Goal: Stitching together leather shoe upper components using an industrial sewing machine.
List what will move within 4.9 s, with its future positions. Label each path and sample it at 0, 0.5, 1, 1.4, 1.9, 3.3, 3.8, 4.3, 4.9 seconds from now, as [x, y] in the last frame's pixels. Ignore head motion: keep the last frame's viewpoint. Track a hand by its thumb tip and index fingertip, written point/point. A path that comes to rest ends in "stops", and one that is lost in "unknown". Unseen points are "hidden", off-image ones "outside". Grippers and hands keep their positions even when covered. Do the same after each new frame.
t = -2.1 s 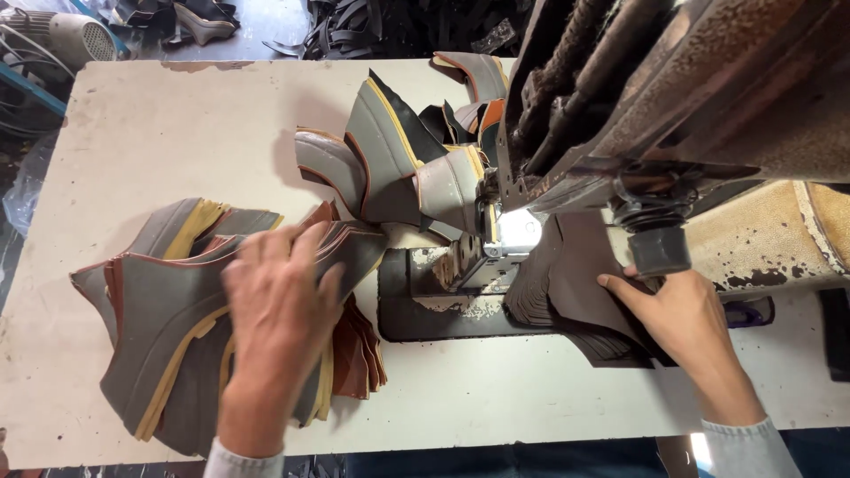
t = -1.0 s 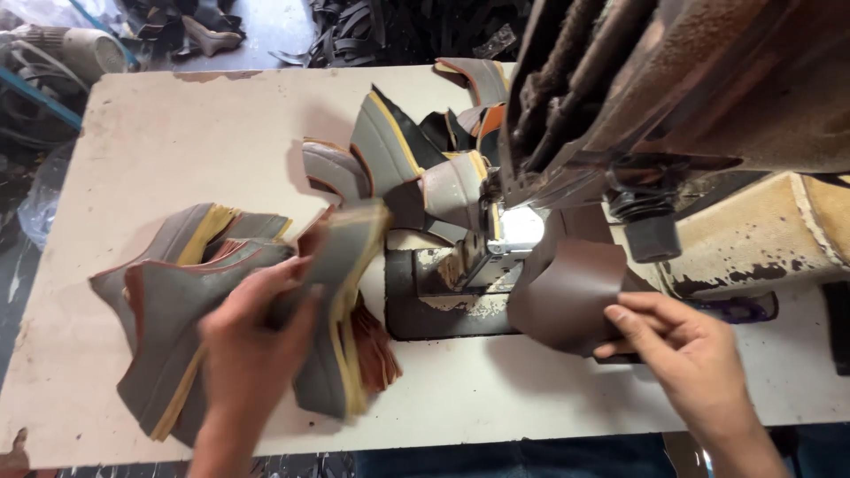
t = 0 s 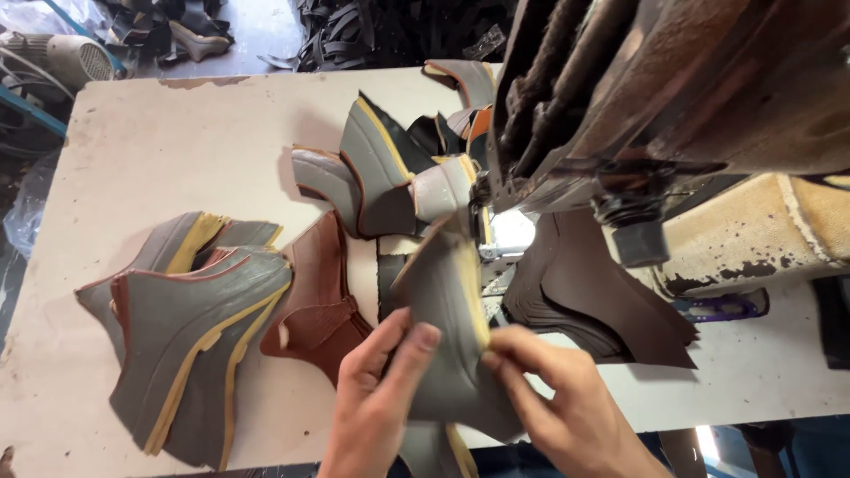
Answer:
grey shoe upper with yellow trim: [445, 332] [467, 342] [455, 327] [458, 253] [456, 199] [429, 129] [446, 130] [446, 116] [453, 142]
stack of grey shoe uppers: [432, 451] [432, 451] [432, 451] [432, 451] [432, 451] [432, 451] [432, 451] [432, 451] [467, 409]
left hand: [433, 337]/[442, 317] [471, 292]/[477, 251] [460, 247]/[458, 225] [482, 293]/[468, 223] [468, 266]/[455, 216] [451, 192]/[450, 166] [473, 228]/[475, 206] [475, 209]/[459, 179] [460, 380]/[412, 347]
right hand: [494, 373]/[480, 358] [485, 397]/[478, 373] [489, 368]/[485, 366] [523, 307]/[513, 300] [505, 304]/[495, 302] unknown

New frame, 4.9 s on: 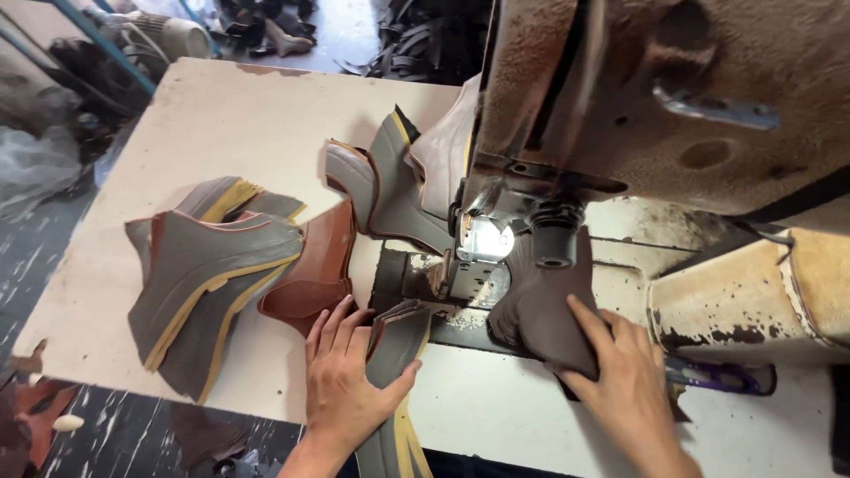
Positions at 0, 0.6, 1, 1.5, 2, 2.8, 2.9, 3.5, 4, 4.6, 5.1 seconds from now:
grey shoe upper with yellow trim: hidden hidden hidden hidden hidden hidden hidden [694, 410] [484, 338] [525, 397] [541, 387]
grey shoe upper with yellow trim: hidden hidden hidden hidden hidden hidden hidden [355, 369] [340, 311] stops
stack of grey shoe uppers: [396, 378] [361, 390] [235, 281] [251, 292] stops
bunch of red-brown backed uppers: [316, 272] [316, 272] [329, 275] [411, 355] [438, 385] [448, 392] [459, 393] hidden hidden hidden hidden
left hand: [410, 363]/[374, 322] [381, 379]/[334, 353] [264, 238]/[223, 187] [377, 415]/[392, 357] [392, 345]/[400, 369] [418, 355]/[435, 351] [414, 349]/[434, 355] [304, 298]/[323, 303] [504, 472]/[478, 364] [425, 387]/[448, 371] [373, 396]/[387, 357]
right hand: [553, 385]/[573, 294] [533, 380]/[564, 328] [302, 356]/[322, 282] [461, 381]/[440, 336] [435, 474]/[453, 352] [464, 417]/[474, 345] [494, 407]/[501, 351] outside/[588, 388] [537, 465]/[500, 335] [511, 389]/[501, 369] [544, 378]/[502, 388]

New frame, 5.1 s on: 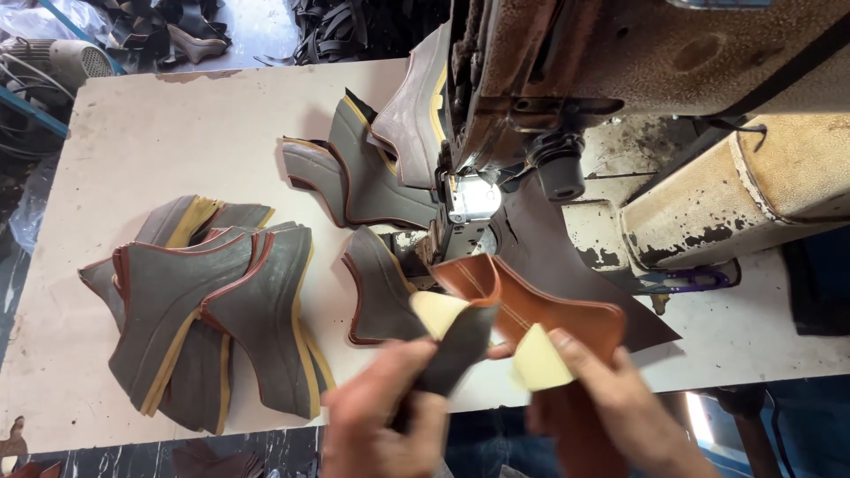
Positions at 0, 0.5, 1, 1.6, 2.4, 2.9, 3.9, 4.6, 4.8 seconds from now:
grey shoe upper with yellow trim: [564, 339] [596, 287] [412, 363] [443, 341] [446, 312] [446, 308] [446, 244] [433, 175] [432, 163]
grey shoe upper with red-brown backing: [461, 339] [303, 301] stops
left hand: [413, 389]/[419, 348] [373, 363]/[336, 324] [375, 364]/[376, 329] [431, 359]/[437, 342] [446, 245]/[450, 215] [441, 225]/[444, 210] [441, 230]/[438, 176] [446, 247]/[437, 206] [441, 220]/[434, 185]
right hand: [567, 330]/[527, 350] [630, 348]/[599, 279] [590, 288]/[613, 269] [488, 364]/[470, 362] [469, 360]/[462, 339] [467, 353]/[468, 347] [498, 273]/[493, 266] [473, 266]/[461, 265] [468, 251]/[457, 254]

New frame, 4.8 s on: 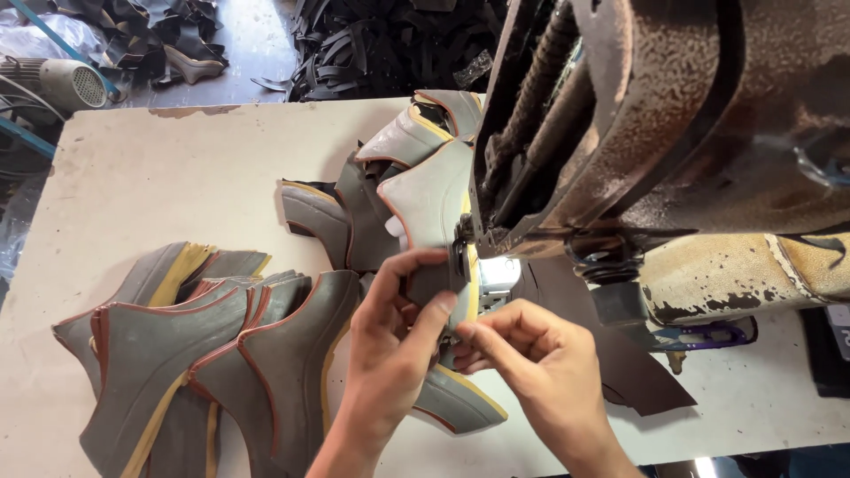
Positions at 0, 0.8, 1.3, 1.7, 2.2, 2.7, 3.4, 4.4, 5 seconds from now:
grey shoe upper with yellow trim: [436, 219] [330, 202] stops
grey shoe upper with yellow trim: [454, 401] [454, 401] [394, 444] [388, 455] [408, 450] [434, 421] [456, 454] [448, 376] [448, 302]
grey shoe upper with red-brown backing: [296, 358] [296, 358] [278, 377] [285, 346] [305, 367] [297, 353] stops
dark brown leather piece: hidden [587, 322] [541, 354] [535, 363] [463, 395] hidden hidden hidden hidden
left hand: [449, 300]/[441, 259] [397, 365]/[365, 353] [384, 391]/[344, 358] [368, 390]/[350, 355] [393, 402]/[386, 370] [415, 398]/[418, 369] [419, 378]/[449, 343] [448, 299]/[445, 276] [441, 284]/[420, 226]
right hand: [478, 331]/[465, 332] [618, 313]/[629, 307] [596, 361]/[585, 349] [579, 376]/[566, 365] [487, 393]/[481, 384] [468, 419]/[455, 418] [494, 457]/[484, 441] [487, 400]/[481, 398] [507, 355]/[502, 343]

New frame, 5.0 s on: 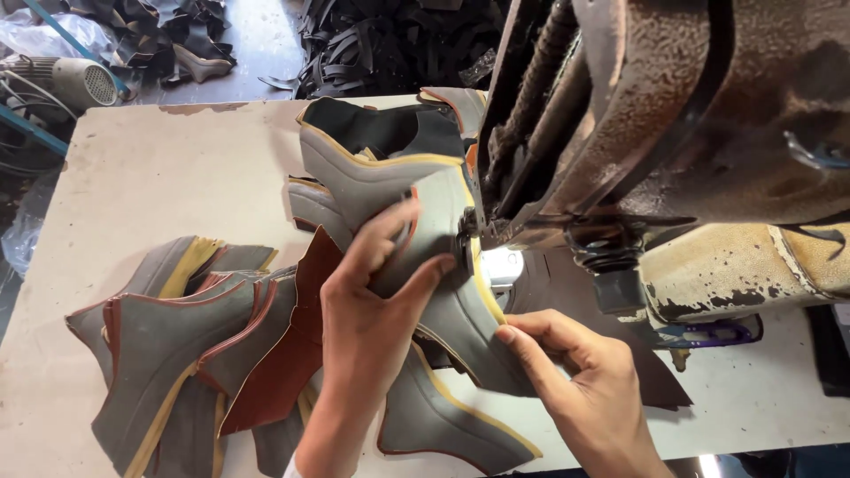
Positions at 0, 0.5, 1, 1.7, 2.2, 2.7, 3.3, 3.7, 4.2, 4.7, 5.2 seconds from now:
grey shoe upper with yellow trim: [452, 285] [435, 237] [422, 200] [413, 196] [413, 196] [413, 196] [413, 196] [413, 196] [413, 196] [413, 196] hidden
grey shoe upper with yellow trim: [438, 418] [438, 418] [438, 418] [431, 432] [438, 383] [454, 397] [450, 368] [450, 348] [447, 285] [444, 257] [421, 203]
left hand: [444, 268]/[424, 212] [460, 316]/[448, 268] [452, 248]/[439, 226] [426, 406]/[377, 383] [443, 377]/[439, 349] [442, 348]/[458, 298] [448, 304]/[455, 273] [458, 297]/[449, 247] [448, 272]/[400, 207] [463, 312]/[450, 266] [453, 250]/[433, 229]
right hand: [509, 340]/[505, 329] [488, 332]/[475, 331] [515, 300]/[499, 298] [617, 318]/[623, 306] [475, 408]/[465, 399] [494, 426]/[481, 407] [478, 409]/[473, 403] [487, 360]/[480, 362] [505, 338]/[498, 325] [488, 340]/[475, 337] [508, 307]/[493, 305]

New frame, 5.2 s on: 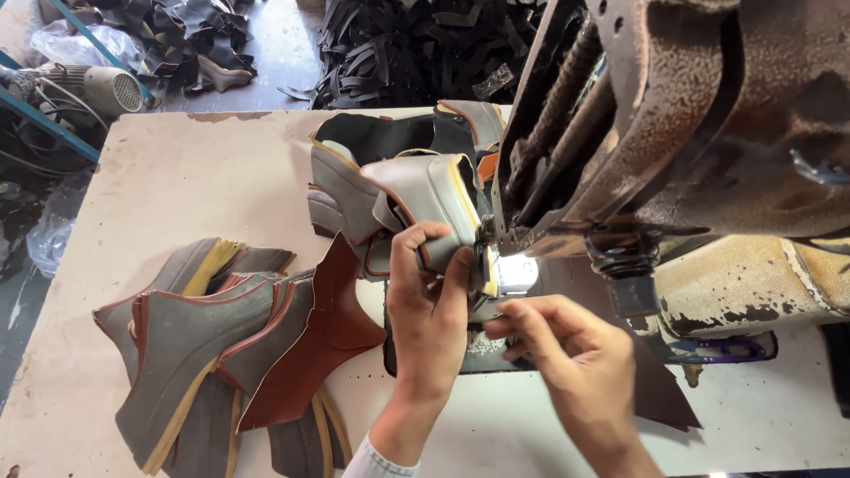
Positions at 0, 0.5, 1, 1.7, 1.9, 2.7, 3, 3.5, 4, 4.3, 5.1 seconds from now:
grey shoe upper with red-brown backing: [321, 336] [317, 300] [431, 360] [459, 419] [458, 403] [465, 370] [463, 364] [466, 317] [456, 271] [456, 262] [448, 230]
left hand: [466, 255]/[447, 234] [317, 344]/[304, 314] [411, 413]/[401, 366] [415, 384]/[440, 369] [427, 353]/[453, 324] [467, 304]/[469, 282] [459, 274]/[458, 262] [459, 297]/[455, 245] [477, 315]/[458, 261] [479, 323]/[463, 274] [451, 275]/[460, 274]
right hand: [518, 312]/[503, 310] [643, 318]/[649, 309] [476, 390]/[465, 377] [500, 413]/[488, 404] [509, 425]/[500, 415] [489, 413]/[482, 412] [495, 391]/[487, 387] [514, 338]/[507, 327] [506, 339]/[492, 324] [497, 344]/[479, 340] [574, 353]/[621, 318]

